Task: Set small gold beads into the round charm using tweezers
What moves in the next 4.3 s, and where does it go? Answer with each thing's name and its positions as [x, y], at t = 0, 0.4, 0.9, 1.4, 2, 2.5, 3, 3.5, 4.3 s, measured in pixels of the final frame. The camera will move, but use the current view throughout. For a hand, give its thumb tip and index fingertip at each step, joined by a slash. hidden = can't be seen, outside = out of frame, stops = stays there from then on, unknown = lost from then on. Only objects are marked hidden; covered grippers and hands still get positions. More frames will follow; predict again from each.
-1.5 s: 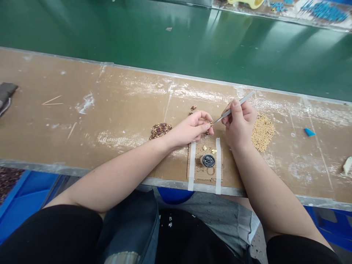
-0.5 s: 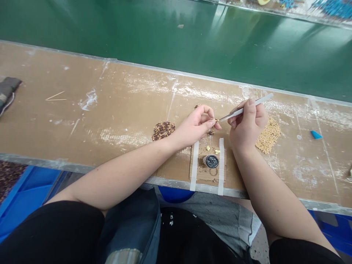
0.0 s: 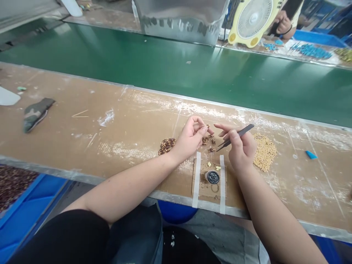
metal tweezers: [235, 136] [231, 138] [230, 139] [251, 123] [251, 124] [251, 124] [249, 124] [257, 122] [256, 123]
small brown and gold charm: [208, 126] [209, 125] [209, 126] [195, 119] [195, 127] [205, 128] [205, 127] [206, 130] [209, 131]
left hand: [207, 127]/[201, 126] [208, 127]/[200, 127] [207, 128]/[200, 130] [194, 120]/[193, 121] [193, 128]/[193, 132] [202, 129]/[201, 133] [204, 128]/[203, 133] [204, 130]/[203, 135] [207, 133]/[205, 137]
right hand: [232, 131]/[218, 131] [228, 133]/[213, 128] [225, 134]/[212, 130] [252, 116]/[240, 123] [248, 119]/[247, 129] [248, 118]/[247, 129] [246, 118]/[247, 130] [255, 116]/[254, 129] [253, 118]/[255, 130]

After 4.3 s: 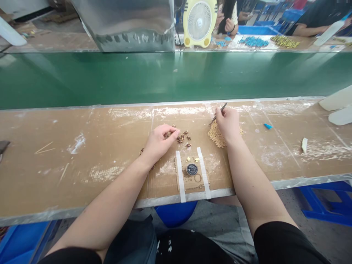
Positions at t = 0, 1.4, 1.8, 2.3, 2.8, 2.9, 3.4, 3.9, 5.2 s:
metal tweezers: [219, 113] [200, 123] [205, 125] [211, 132] [211, 136] [203, 136] [208, 126] [210, 148] [211, 145]
small brown and gold charm: [180, 131] [184, 134] [184, 136] [188, 143] [188, 145] [189, 144] hidden hidden hidden
left hand: [178, 134]/[178, 137] [181, 134]/[183, 135] [185, 141]/[186, 140] [188, 150]/[188, 147] [189, 150]/[189, 147] [191, 152]/[189, 147] [164, 135]/[161, 139] [159, 156]/[157, 160] [195, 150]/[192, 149]
right hand: [216, 110]/[220, 119] [193, 125]/[196, 128] [192, 127]/[191, 131] [194, 143]/[190, 143] [193, 143]/[189, 146] [195, 138]/[191, 143] [196, 129]/[196, 138] [195, 154]/[198, 163] [200, 150]/[201, 159]

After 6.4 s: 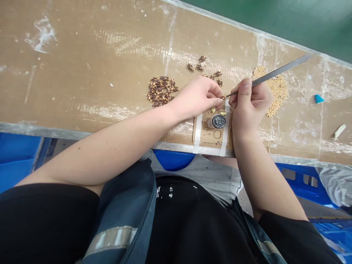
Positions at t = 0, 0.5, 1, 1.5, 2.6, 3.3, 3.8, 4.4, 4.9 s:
metal tweezers: [265, 78] [284, 78] [286, 92] [279, 93] [283, 91] [289, 86] [262, 103] [262, 100] [255, 87]
small brown and gold charm: [223, 98] [221, 95] [205, 92] [220, 83] [229, 92] [221, 70] hidden hidden hidden
small brown and gold charm: hidden hidden hidden hidden hidden hidden hidden [220, 90] [219, 101]
left hand: [220, 106]/[223, 105] [217, 100]/[219, 99] [207, 96]/[204, 94] [217, 87]/[216, 90] [232, 86]/[225, 101] [220, 73]/[209, 85] [174, 85]/[171, 84] [218, 95]/[219, 97] [214, 106]/[218, 97]
right hand: [247, 79]/[232, 98] [281, 73]/[251, 90] [268, 94]/[258, 105] [261, 92]/[257, 105] [252, 87]/[237, 95] [266, 82]/[239, 102] [236, 105]/[226, 116] [237, 103]/[227, 116] [242, 82]/[229, 99]

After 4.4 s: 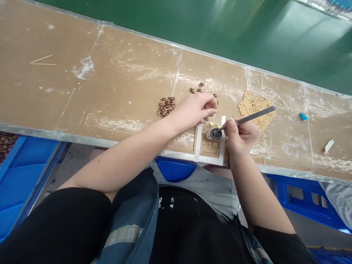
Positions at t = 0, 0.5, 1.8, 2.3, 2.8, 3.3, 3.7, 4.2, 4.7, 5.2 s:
metal tweezers: [249, 118] [244, 108] [284, 115] [268, 117] [269, 121] [260, 114] [266, 111] [269, 119] [272, 118] [253, 119]
small brown and gold charm: [217, 109] [216, 118] [207, 113] [208, 111] [209, 113] [223, 114] [229, 117] [229, 118] hidden hidden
left hand: [215, 113]/[216, 114] [212, 121]/[215, 114] [205, 117]/[206, 113] [205, 114]/[211, 111] [204, 115]/[206, 114] [226, 114]/[220, 120] [232, 119]/[226, 122] [230, 119]/[226, 120] [227, 124]/[225, 118] [178, 102]/[167, 100]
right hand: [229, 120]/[223, 130] [233, 104]/[225, 116] [268, 109]/[259, 118] [251, 116]/[248, 123] [250, 119]/[243, 125] [233, 113]/[226, 116] [251, 110]/[236, 116] [244, 116]/[234, 119] [250, 113]/[235, 121] [234, 119]/[224, 131]

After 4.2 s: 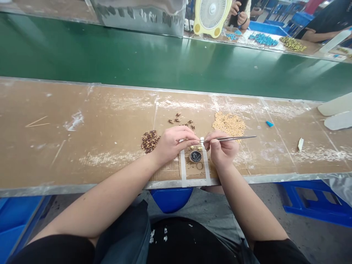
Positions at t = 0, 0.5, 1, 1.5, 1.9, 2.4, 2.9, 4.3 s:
metal tweezers: [228, 139] [231, 137] [219, 140] [216, 139] [216, 140] [226, 129] [220, 128] [220, 128]
small brown and gold charm: hidden hidden [171, 121] [171, 121] [191, 120] [199, 132] [198, 133] [200, 130]
left hand: [201, 143]/[199, 143] [201, 147]/[199, 141] [160, 133]/[151, 132] [166, 126]/[164, 127] [188, 125]/[189, 124] [196, 132]/[195, 131] stops
right hand: [210, 139]/[204, 142] [214, 136]/[206, 143] [204, 143]/[202, 152] [199, 145]/[200, 152] [199, 145]/[200, 151] [218, 128]/[208, 134] [218, 124]/[209, 131] [208, 124]/[204, 131]

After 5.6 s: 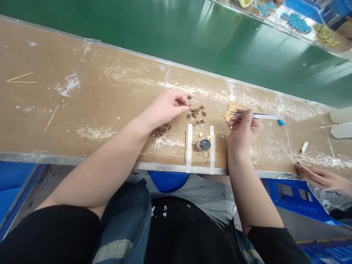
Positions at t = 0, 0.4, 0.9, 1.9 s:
metal tweezers: [254, 116] [274, 149] [298, 161] hidden
left hand: [189, 111]/[189, 111] [187, 109]/[179, 111] [202, 114]/[197, 117] [201, 126]/[194, 127]
right hand: [253, 108]/[237, 113] [274, 142]/[255, 144] [306, 149]/[293, 157] [289, 144]/[282, 143]

